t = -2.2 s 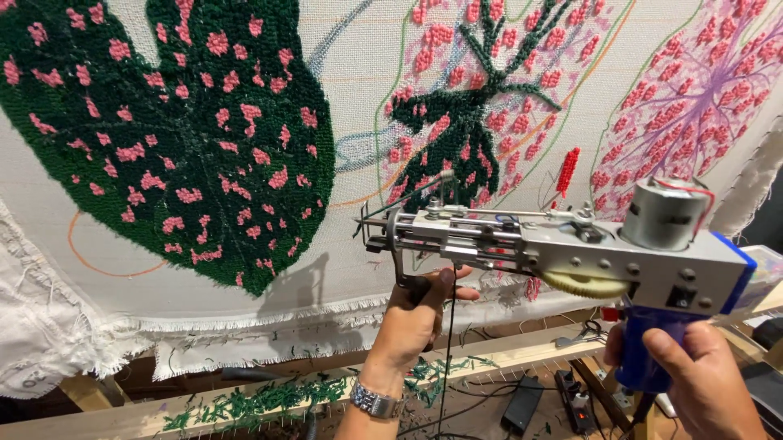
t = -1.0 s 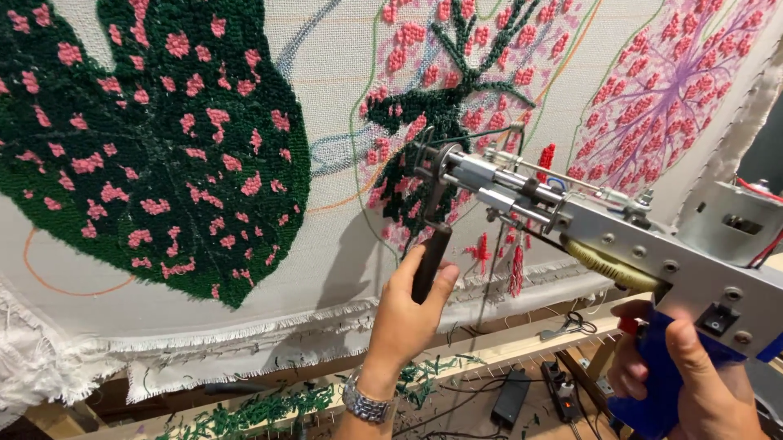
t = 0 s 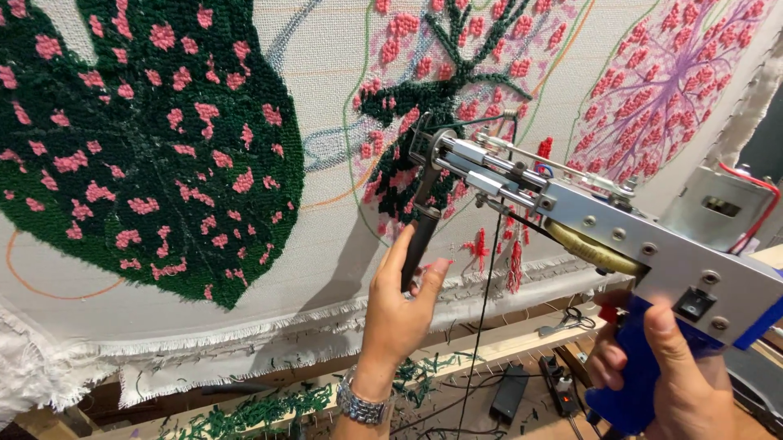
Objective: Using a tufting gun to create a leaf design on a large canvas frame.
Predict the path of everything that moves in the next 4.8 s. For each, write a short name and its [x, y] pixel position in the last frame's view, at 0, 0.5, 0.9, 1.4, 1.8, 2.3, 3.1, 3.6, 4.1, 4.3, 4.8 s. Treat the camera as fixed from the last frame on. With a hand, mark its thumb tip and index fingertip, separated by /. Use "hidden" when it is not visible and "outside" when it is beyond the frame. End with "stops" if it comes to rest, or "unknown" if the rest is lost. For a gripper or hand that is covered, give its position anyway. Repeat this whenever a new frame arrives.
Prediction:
silver and blue tufting gun: [599, 225] [612, 224] [633, 227] [607, 218] [552, 211] [532, 204] [538, 186] [546, 179] [629, 222] [678, 247] [680, 238]
left hand: [445, 262]/[417, 224] [452, 274]/[417, 226] [457, 282]/[421, 227] [439, 275]/[405, 222] [399, 241]/[383, 211] [371, 193]/[358, 180] [376, 184]/[365, 173] [384, 180]/[374, 171] [431, 240]/[415, 222] [468, 249]/[449, 239] [413, 147]/[395, 115]
right hand: [660, 309]/[607, 304] [676, 312]/[649, 292] [714, 320]/[647, 319] [684, 308]/[656, 297] [592, 310]/[582, 289] [516, 296]/[490, 274] [525, 289]/[497, 260] [538, 284]/[520, 265] [658, 353]/[618, 322] [696, 371]/[666, 361] [705, 360]/[661, 312]

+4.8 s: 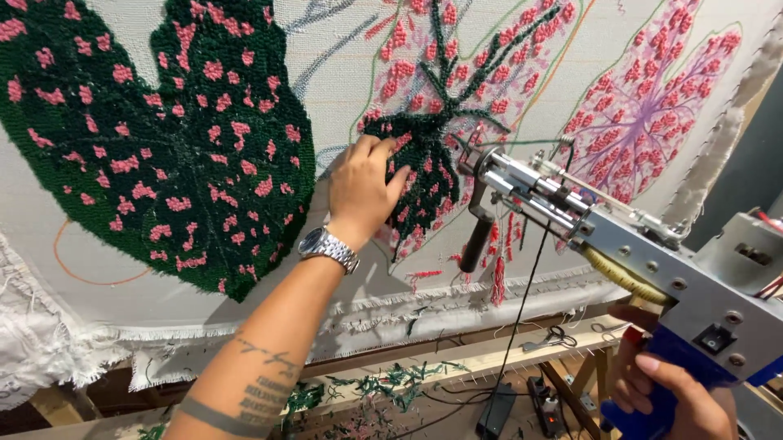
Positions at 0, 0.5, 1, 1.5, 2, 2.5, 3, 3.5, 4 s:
silver and blue tufting gun: [630, 257] [647, 247] [643, 251] [640, 253] [651, 254] [667, 253] [664, 269] [678, 279] [699, 278]
left hand: [407, 169]/[393, 142] [404, 152]/[402, 149] [408, 151]/[408, 145] [405, 133]/[399, 136] [442, 177]/[428, 125] [461, 176]/[443, 106] [541, 256]/[535, 247] [558, 283]/[558, 287] [581, 284]/[563, 300]
right hand: [646, 361]/[615, 321] [655, 352]/[624, 305] [657, 357]/[620, 304] [657, 357]/[622, 308] [673, 362]/[634, 312] [691, 363]/[646, 313] [698, 371]/[652, 321] [719, 374]/[656, 330] [739, 372]/[673, 326]

